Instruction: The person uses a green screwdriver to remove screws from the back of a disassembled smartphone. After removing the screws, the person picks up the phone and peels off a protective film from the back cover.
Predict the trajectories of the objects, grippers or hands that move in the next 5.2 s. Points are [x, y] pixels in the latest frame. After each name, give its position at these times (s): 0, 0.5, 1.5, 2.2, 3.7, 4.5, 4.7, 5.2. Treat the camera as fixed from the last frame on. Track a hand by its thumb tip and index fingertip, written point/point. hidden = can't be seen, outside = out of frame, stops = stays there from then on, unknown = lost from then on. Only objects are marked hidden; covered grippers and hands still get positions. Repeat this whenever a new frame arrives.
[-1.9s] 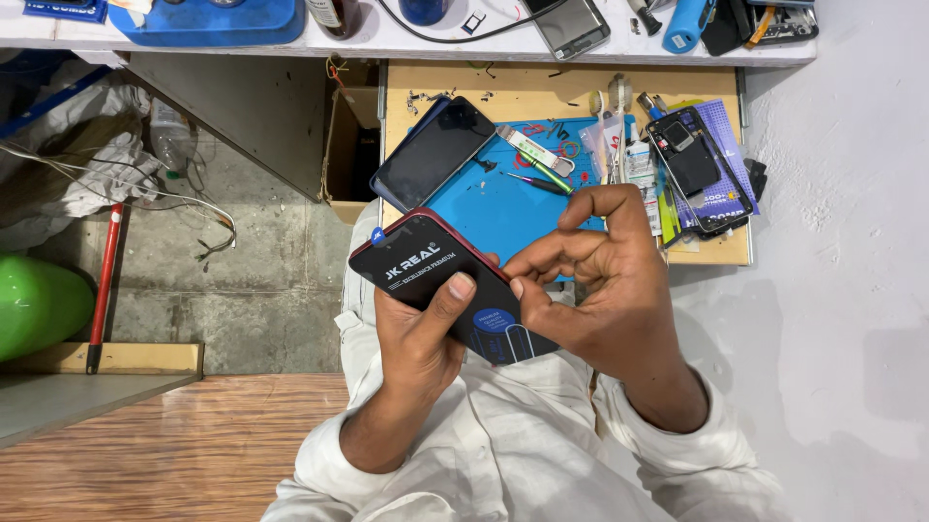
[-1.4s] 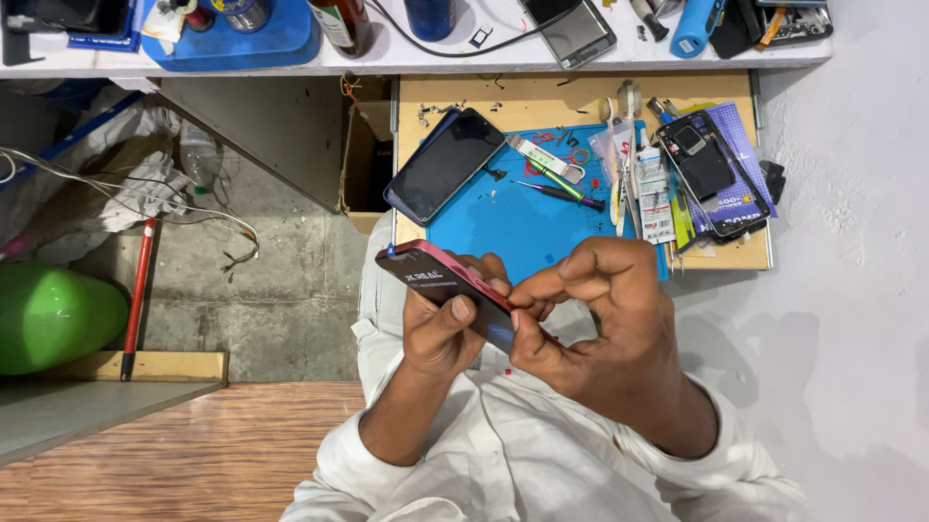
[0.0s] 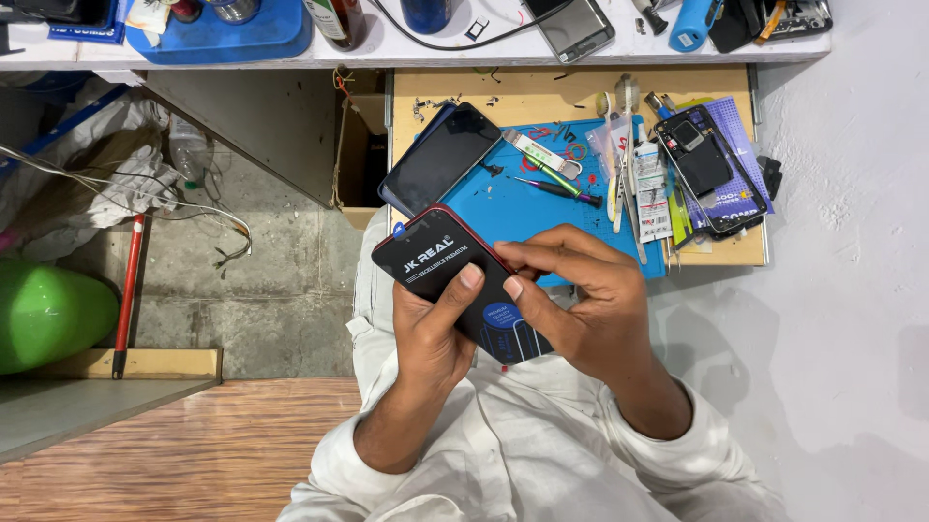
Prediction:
red smartphone with JK REAL screen film: [462, 284] [465, 293] [467, 285] [455, 290] [437, 309] [434, 308] [429, 303] [420, 302]
left hand: [471, 270]/[471, 243] [472, 280]/[468, 248] [477, 295]/[474, 267] [449, 291]/[461, 266] [389, 349]/[451, 254] [424, 324]/[441, 284] [419, 317]/[430, 276] [416, 309]/[428, 266]
right hand: [511, 285]/[506, 247] [504, 296]/[505, 257] [476, 277]/[490, 260] [482, 307]/[495, 274] [490, 302]/[497, 285] [485, 343]/[510, 285] [475, 345]/[513, 284] [456, 361]/[501, 281]

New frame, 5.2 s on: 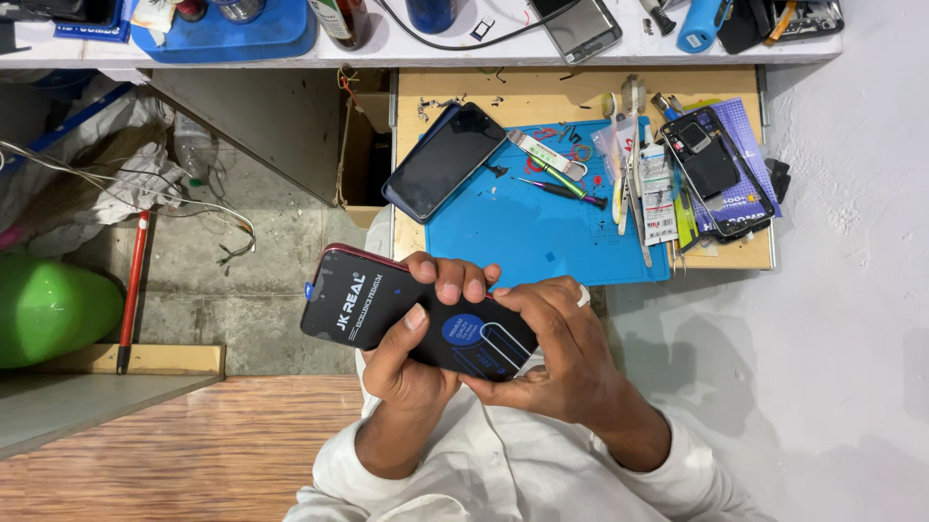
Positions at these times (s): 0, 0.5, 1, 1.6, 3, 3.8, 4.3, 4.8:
red smartphone with JK REAL screen film: [421, 313] [416, 295] [414, 297] [410, 286] [413, 273] [436, 298] [444, 298] [449, 290]
left hand: [417, 321]/[430, 277] [452, 307]/[449, 258] [441, 316]/[440, 273] [440, 299]/[439, 253] [409, 272]/[439, 245] [446, 301]/[472, 276] [454, 299]/[478, 276] [457, 293]/[470, 277]
right hand: [457, 372]/[504, 294] [455, 363]/[498, 282] [498, 330]/[509, 299] [513, 316]/[506, 279] [515, 290]/[506, 269] [484, 291]/[488, 297] [491, 289]/[491, 294] [494, 291]/[491, 274]

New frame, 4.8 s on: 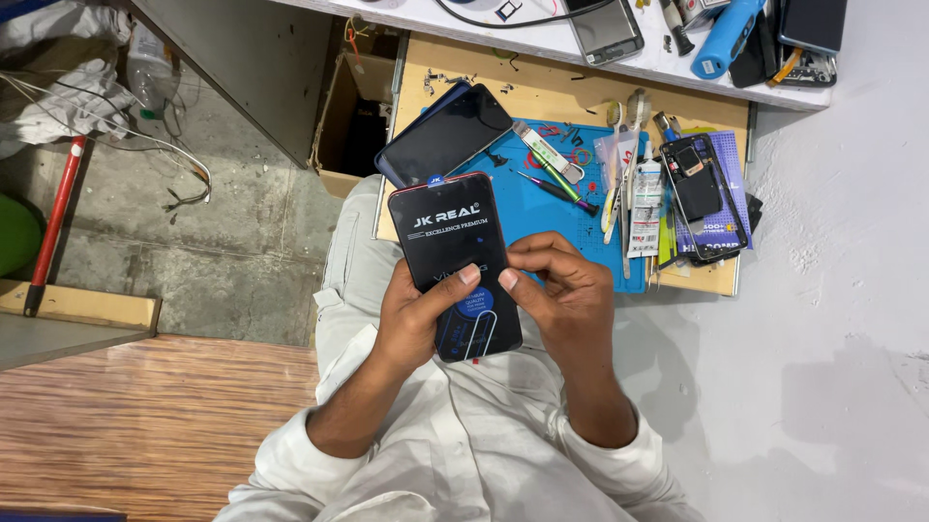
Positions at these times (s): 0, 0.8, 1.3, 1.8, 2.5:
red smartphone with JK REAL screen film: [457, 268] [468, 254] [491, 246] [488, 248] [482, 246]
left hand: [468, 273]/[479, 258] [477, 274]/[481, 224] [464, 287]/[464, 236] [463, 278]/[464, 259] [453, 253]/[452, 250]
right hand: [504, 275]/[504, 258] [461, 337]/[490, 229] [478, 317]/[504, 232] [469, 326]/[511, 230] [454, 299]/[524, 224]

